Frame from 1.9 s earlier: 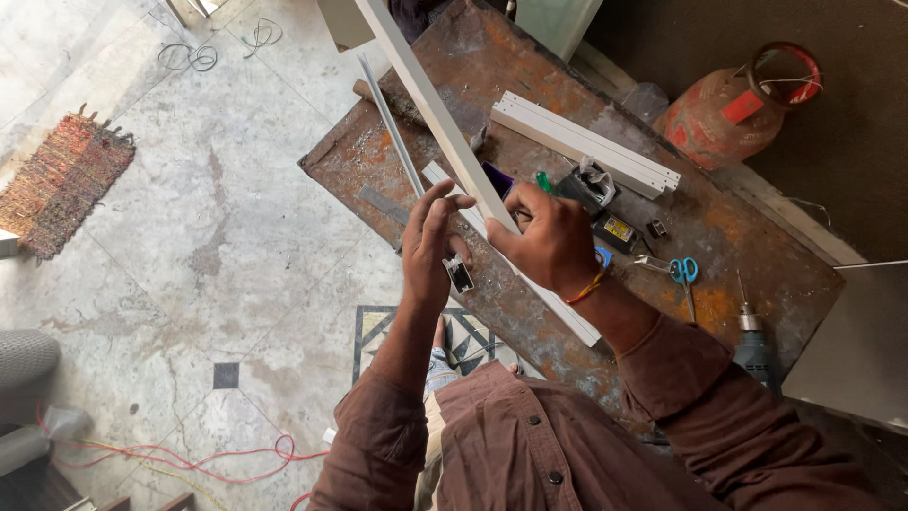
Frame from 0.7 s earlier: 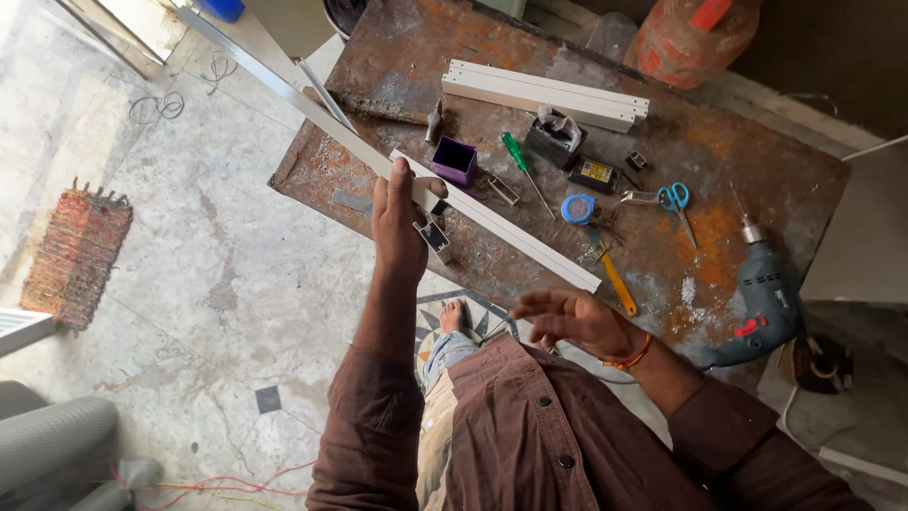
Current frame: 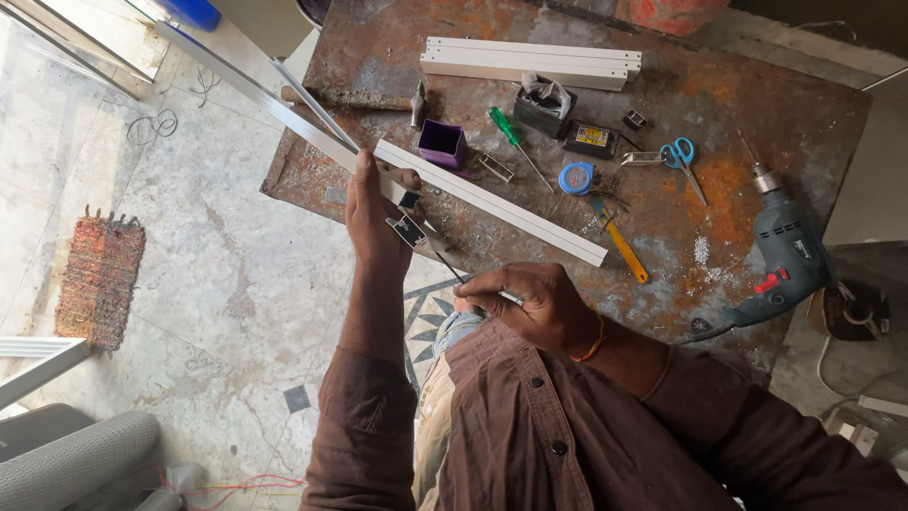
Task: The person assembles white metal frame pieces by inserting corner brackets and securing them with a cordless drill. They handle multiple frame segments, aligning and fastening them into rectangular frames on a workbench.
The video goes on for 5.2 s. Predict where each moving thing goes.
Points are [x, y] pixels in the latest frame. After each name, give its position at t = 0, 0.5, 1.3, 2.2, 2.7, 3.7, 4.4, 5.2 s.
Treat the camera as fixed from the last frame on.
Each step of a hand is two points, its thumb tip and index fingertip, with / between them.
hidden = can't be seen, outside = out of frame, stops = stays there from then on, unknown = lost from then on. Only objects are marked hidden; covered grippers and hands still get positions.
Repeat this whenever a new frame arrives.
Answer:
white U-shaped metal frame: [291, 116] [286, 107] [303, 107] [276, 104] [276, 105] [274, 108] [296, 114] [340, 98]
long metal screw: [447, 265] [434, 250] [433, 253] [439, 265] [438, 265] [436, 268] hidden hidden
left hand: [358, 159]/[383, 161] [362, 154]/[390, 159] [366, 170]/[375, 149] [368, 182]/[357, 152] [367, 185]/[357, 156] [361, 185]/[351, 153] [380, 199]/[386, 183] [426, 195]/[422, 174]
right hand: [471, 305]/[465, 294] [451, 277]/[446, 264] [444, 272]/[443, 261] [446, 276]/[448, 266] [445, 278]/[451, 270] [442, 275]/[444, 277] [417, 257]/[415, 224] [756, 280]/[778, 303]

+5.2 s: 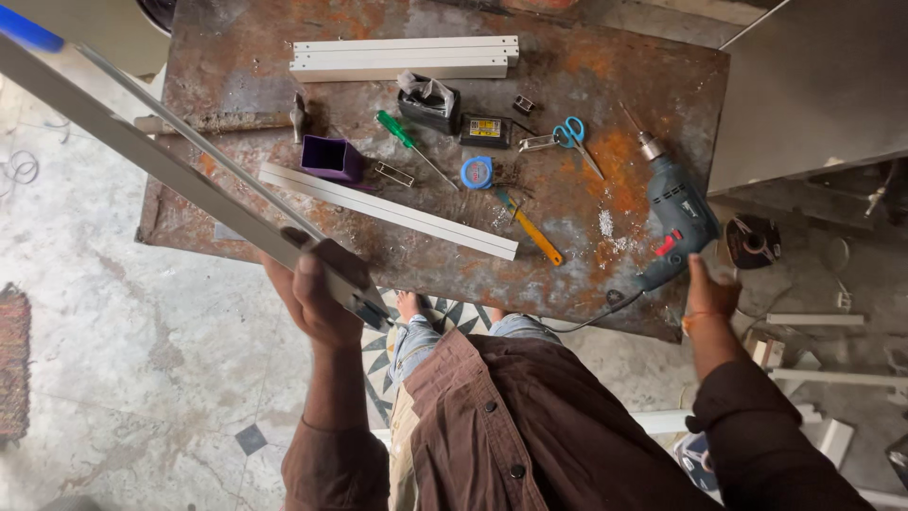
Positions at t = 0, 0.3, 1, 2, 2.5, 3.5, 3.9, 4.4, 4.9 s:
white U-shaped metal frame: [177, 173] [217, 189] [171, 225] [162, 228] [166, 232] [143, 232] [156, 229] [162, 225] [126, 210]
dark teal power drill: [681, 213] [706, 216] [631, 320] [573, 356] [578, 398] [559, 425] [553, 434] [551, 447] [574, 386]
left hand: [308, 256]/[305, 228] [314, 243]/[313, 223] [217, 223]/[222, 216] [203, 228]/[211, 215] [203, 232]/[218, 224] [192, 239]/[213, 225] [199, 237]/[220, 232] [210, 230]/[226, 230] [211, 223]/[223, 220]
right hand: [688, 247]/[713, 264] [733, 224]/[690, 237] [666, 331]/[627, 293] [601, 366]/[594, 315] [602, 386]/[605, 315] [585, 416]/[593, 336] [579, 417]/[591, 341] [582, 421]/[596, 340] [614, 389]/[621, 325]

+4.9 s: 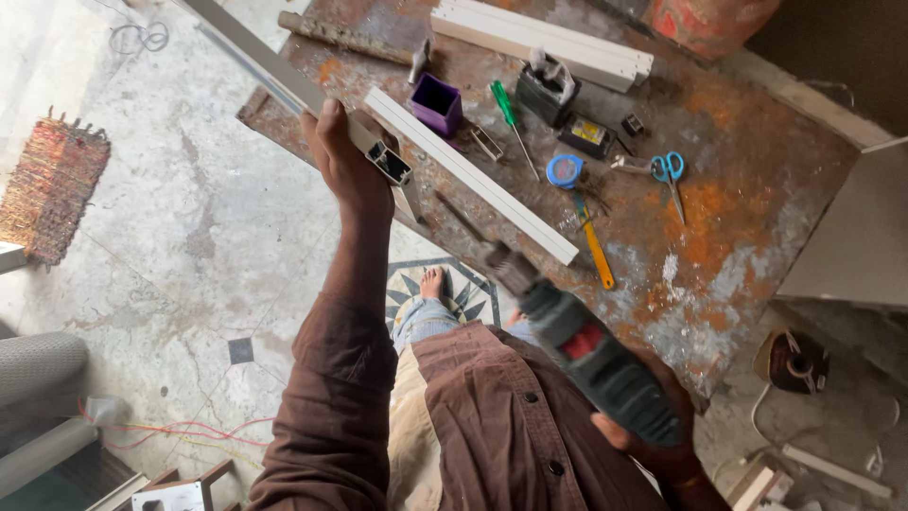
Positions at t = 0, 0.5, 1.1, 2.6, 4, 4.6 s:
white U-shaped metal frame: [270, 64] [260, 72] [185, 97] [195, 130] [235, 66] [242, 76]
dark teal power drill: [596, 355] [711, 306] [707, 293] [710, 284] stops
long metal screw: hidden hidden hidden [444, 107] [448, 253] [426, 240]
left hand: [329, 104]/[336, 109] [328, 124]/[331, 119] [281, 193]/[297, 169] [343, 271]/[357, 245] [346, 147]/[349, 139] [350, 157]/[353, 147]
right hand: [608, 409]/[638, 354] [737, 321]/[698, 315] [726, 305]/[782, 319] [453, 107]/[454, 98] [477, 285]/[472, 271] [452, 270]/[444, 258]

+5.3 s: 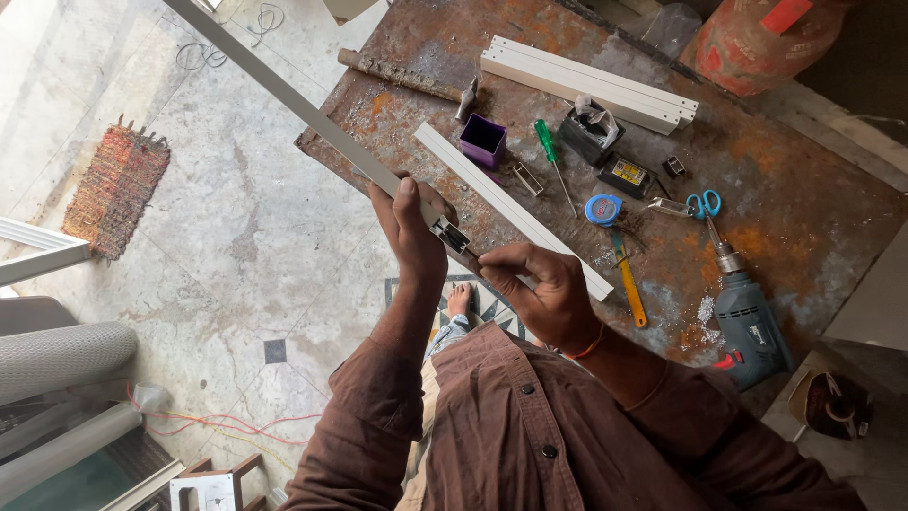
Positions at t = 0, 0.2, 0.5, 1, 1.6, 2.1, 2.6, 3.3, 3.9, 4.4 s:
white U-shaped metal frame: [301, 106] [298, 107] [302, 107] [309, 102] [307, 98] [298, 99] [305, 90] [316, 95] [348, 106] [345, 120]
dark teal power drill: [748, 324] [748, 324] [748, 324] [748, 324] [748, 324] [748, 324] [748, 324] [748, 324] [733, 316] [791, 380]
long metal screw: [471, 254] [475, 253] [481, 248] [488, 247] [493, 248] [497, 245] [507, 248] [496, 253] [476, 263] [487, 260]
left hand: [406, 184]/[406, 175] [406, 182]/[408, 175] [410, 181]/[410, 175] [420, 180]/[418, 173] [428, 183]/[424, 175] [428, 181]/[425, 180] [435, 181]/[431, 176] [434, 188]/[425, 174] [425, 190]/[425, 176] [427, 193]/[424, 181]
right hand: [487, 274]/[484, 261] [487, 271]/[490, 255] [487, 263]/[494, 248] [503, 247]/[486, 275] [503, 250]/[492, 263] [497, 254]/[508, 247] [502, 260]/[516, 243] [592, 277]/[565, 271] [751, 335]/[712, 335] [804, 388]/[745, 348]

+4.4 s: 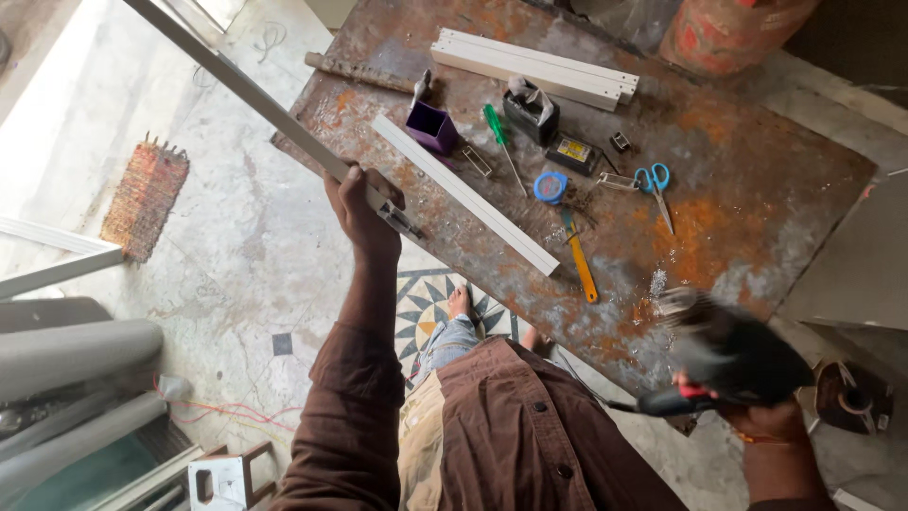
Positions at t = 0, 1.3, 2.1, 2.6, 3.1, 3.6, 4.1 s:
white U-shaped metal frame: [263, 102] [214, 107] [250, 105] [255, 113] [256, 104] [200, 162] [174, 190]
dark teal power drill: [731, 355] [565, 307] [559, 328] [550, 330] [564, 329] [745, 334] [736, 301]
long metal screw: [421, 236] [394, 202] [396, 203] hidden hidden hidden hidden
left hand: [352, 169]/[354, 159] [323, 149]/[323, 146] [332, 147]/[333, 144] [335, 149]/[339, 149] [344, 154]/[345, 149] [304, 235]/[316, 217] [336, 278]/[336, 254]
right hand: [762, 368]/[709, 327] [591, 363]/[608, 303] [577, 378]/[593, 309] [568, 379]/[592, 313] [590, 389]/[611, 323] [761, 356]/[727, 336] [753, 313]/[742, 321]

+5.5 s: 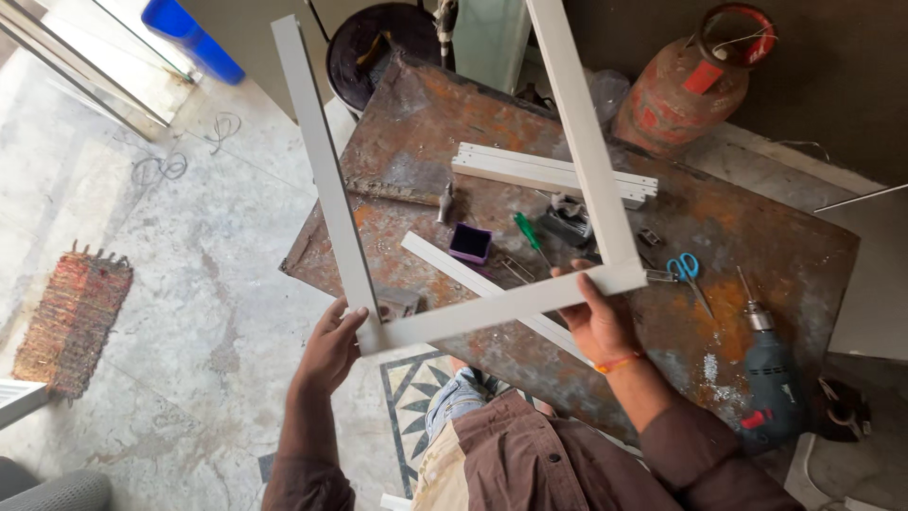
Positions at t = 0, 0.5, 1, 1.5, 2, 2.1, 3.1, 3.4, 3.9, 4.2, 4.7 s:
white U-shaped metal frame: [497, 308] [440, 263] [410, 261] [402, 264] [398, 273] [397, 273] [434, 289] [435, 286] [434, 283] [430, 281] [433, 255]
long white grooved profile: [494, 295] [494, 295] [494, 295] [528, 326] [537, 347] [537, 346] [522, 314] stops
short white bar with end holes: [556, 165] [556, 165] [556, 165] [556, 165] [556, 165] [556, 165] [565, 176] [566, 182] [618, 190] [661, 188] [520, 357]
left hand: [361, 311]/[371, 299] [320, 268]/[351, 261] [381, 259]/[394, 263] [371, 254]/[383, 258] [373, 263]/[387, 262] [374, 264]/[387, 263] [418, 295]/[428, 288] [421, 292]/[426, 293] [420, 285]/[421, 287] [403, 283]/[419, 285] [405, 339]/[434, 312]
right hand: [582, 280]/[578, 266] [513, 254]/[514, 248] [482, 313]/[482, 302] [567, 366]/[577, 341] [578, 392]/[586, 365] [579, 392]/[587, 366] [641, 229]/[643, 183] [639, 238]/[650, 206] [687, 228]/[701, 220] [729, 247]/[750, 238] [610, 413]/[609, 388]

